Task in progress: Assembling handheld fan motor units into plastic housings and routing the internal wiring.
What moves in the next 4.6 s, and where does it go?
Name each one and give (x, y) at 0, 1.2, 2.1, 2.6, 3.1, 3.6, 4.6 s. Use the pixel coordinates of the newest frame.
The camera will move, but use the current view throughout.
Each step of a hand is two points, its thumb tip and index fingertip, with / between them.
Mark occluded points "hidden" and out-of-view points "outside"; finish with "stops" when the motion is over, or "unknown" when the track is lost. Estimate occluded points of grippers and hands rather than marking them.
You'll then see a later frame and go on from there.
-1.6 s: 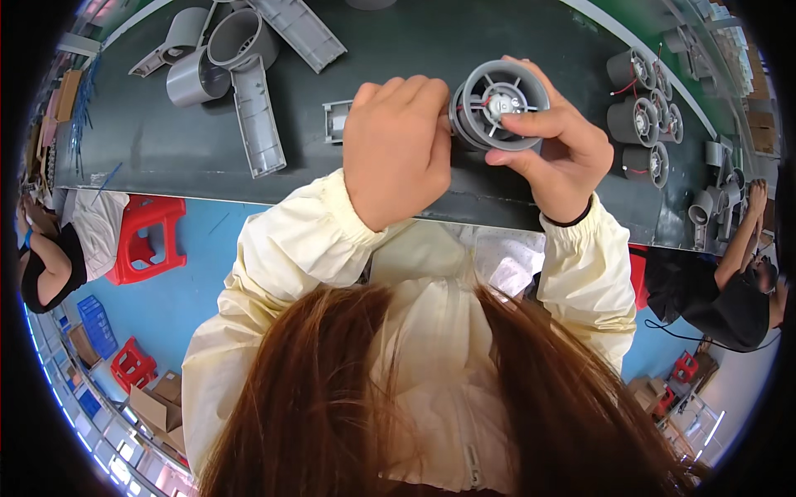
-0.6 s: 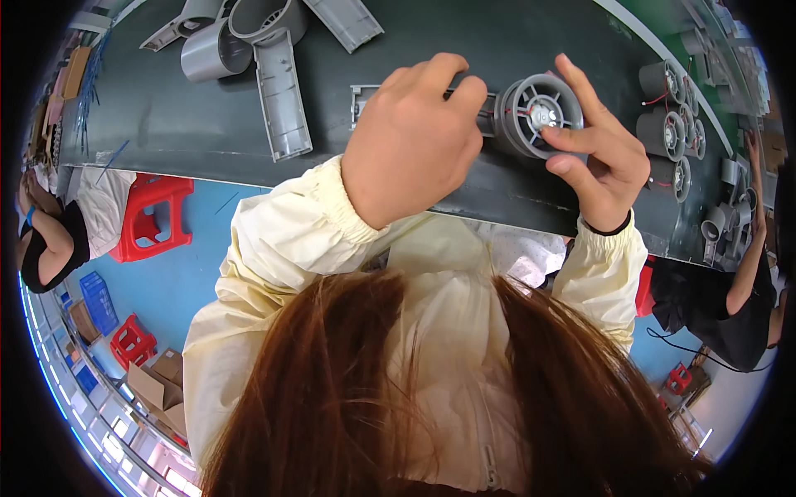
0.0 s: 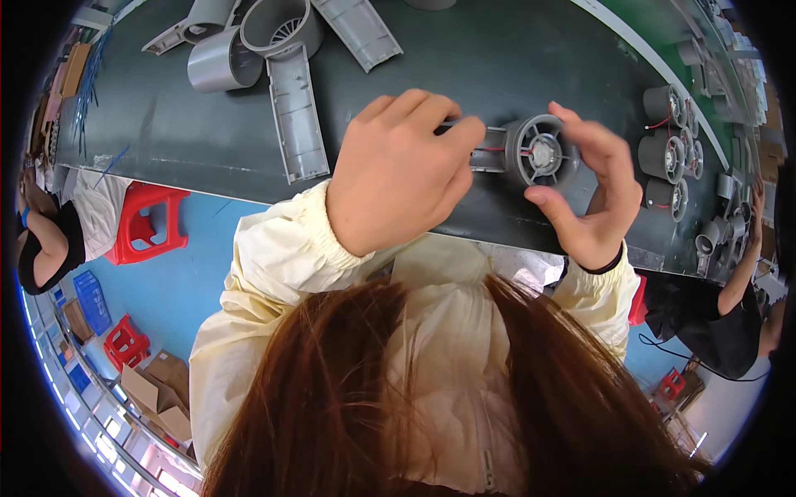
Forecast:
gray fan motor unit with red wire: (544, 152) (567, 78) hidden hidden hidden hidden hidden
gray fan housing with open handle: (490, 149) (515, 107) hidden hidden hidden hidden hidden
gray fan motor unit with red wire: hidden (696, 24) (696, 24) (672, 7) outside outside (649, 176)
gray fan housing with open handle: (352, 22) (352, 22) (352, 22) (352, 22) (352, 22) (352, 22) outside
left hand: (452, 159)/(462, 142) (480, 164)/(488, 132) (499, 190)/(520, 138) (498, 189)/(525, 146) (462, 124)/(472, 71) (364, 83)/(379, 17) (297, 22)/outside
right hand: (526, 190)/(553, 140) (541, 124)/(557, 66) outside outside outside outside (584, 174)/(602, 134)

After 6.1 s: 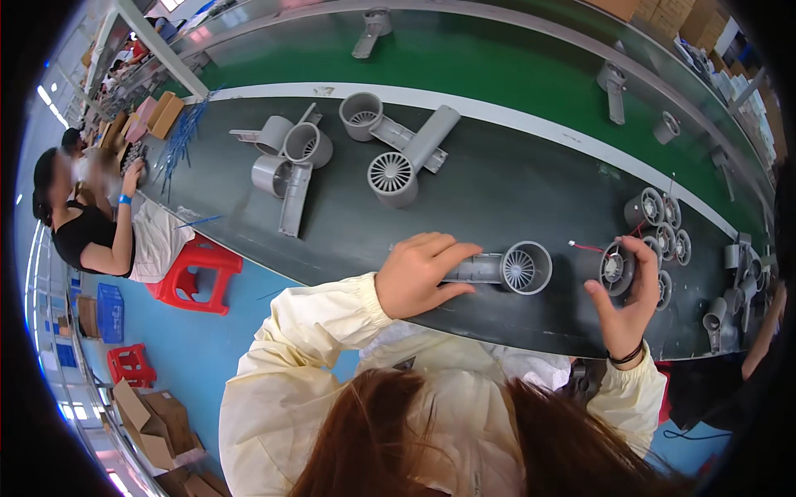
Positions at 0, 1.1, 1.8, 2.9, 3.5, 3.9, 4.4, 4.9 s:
gray fan motor unit with red wire: (618, 267) (558, 336) (553, 323) (550, 324) (550, 324) (550, 326) (580, 327) (584, 268)
left hand: (466, 292)/(477, 250) (496, 329)/(500, 325) (499, 324)/(491, 326) (494, 312)/(487, 327) (497, 318)/(488, 326) (504, 318)/(491, 325) (516, 325)/(497, 321) (466, 292)/(467, 261)
right hand: (590, 286)/(622, 240) (518, 355)/(546, 328) (514, 346)/(539, 316) (515, 348)/(538, 322) (518, 352)/(538, 330) (523, 348)/(541, 329) (552, 340)/(572, 324) (558, 283)/(575, 264)

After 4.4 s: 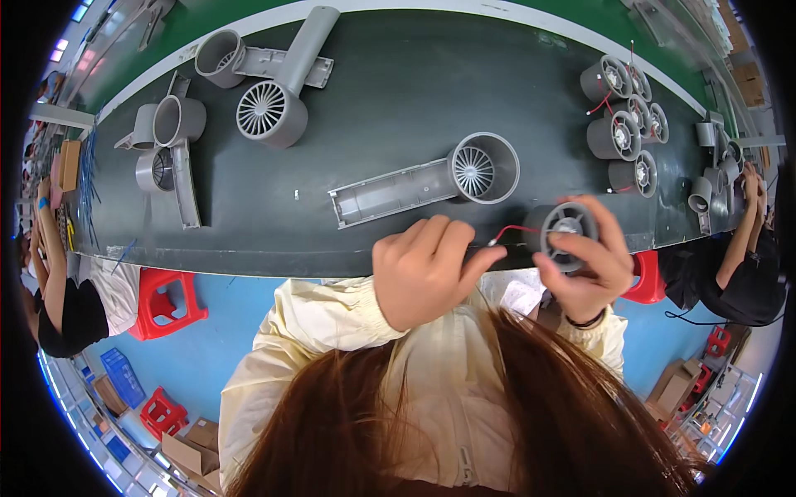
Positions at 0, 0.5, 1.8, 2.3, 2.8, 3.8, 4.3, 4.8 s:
gray fan motor unit with red wire: (563, 236) (551, 164) (449, 174) (454, 172) (476, 189) (464, 199) (463, 174) outside
gray fan housing with open handle: (442, 179) (439, 180) (428, 186) (432, 195) (435, 207) (416, 219) (416, 196) outside
left hand: (484, 247)/(458, 250) (409, 223)/(396, 187) (443, 201)/(443, 183) (436, 190)/(433, 184) (433, 186)/(428, 182) (397, 201)/(402, 195) (394, 199)/(394, 193) outside
right hand: (533, 257)/(553, 235) (525, 189)/(545, 163) (480, 223)/(478, 171) (468, 199)/(477, 155) (493, 219)/(488, 170) (499, 208)/(488, 181) (492, 194)/(485, 163) (512, 174)/(515, 136)

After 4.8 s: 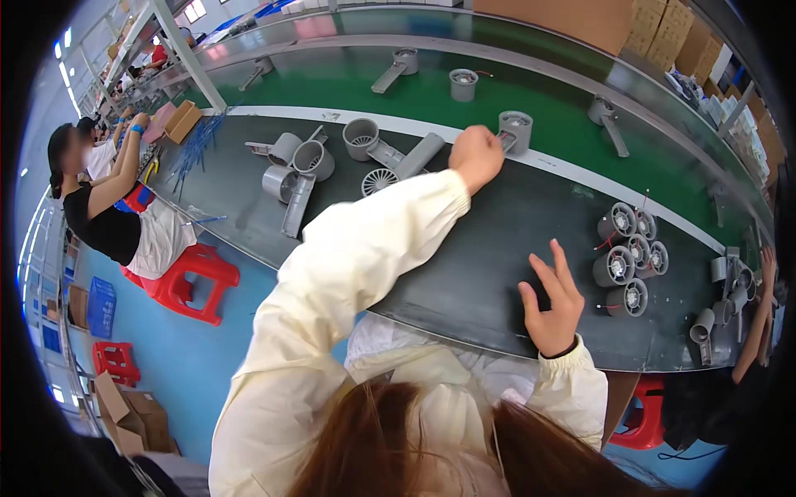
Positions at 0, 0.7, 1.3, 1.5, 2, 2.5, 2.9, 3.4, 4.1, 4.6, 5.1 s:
gray fan motor unit with red wire: (515, 127) (528, 72) (528, 72) (528, 72) (528, 72) (528, 72) (528, 72) (528, 72) hidden hidden hidden
gray fan housing with open handle: (506, 139) (532, 86) (532, 86) (532, 86) (532, 86) (532, 86) (532, 86) (532, 86) (532, 86) hidden hidden
gray fan motor unit with red wire: (463, 84) (463, 81) (550, 295) (552, 278) (539, 273) (523, 285) (520, 293) (523, 278) (506, 273) (503, 275) (501, 278)
left hand: (492, 139)/(489, 144) (455, 98)/(462, 82) (477, 281)/(505, 300) (466, 292)/(480, 297) (467, 264)/(490, 250) (455, 287)/(446, 291) (446, 291)/(440, 302) (461, 307)/(447, 311) (463, 319)/(450, 323) (463, 320)/(450, 327) (464, 323)/(457, 324)
right hand: (526, 288)/(534, 259) (520, 290)/(533, 266) (541, 286)/(553, 250) (521, 292)/(529, 238) (473, 284)/(502, 257) (470, 300)/(493, 260) (469, 308)/(487, 271) (488, 320)/(506, 290) (487, 323)/(508, 302) (486, 328)/(510, 312) (483, 330)/(508, 314)

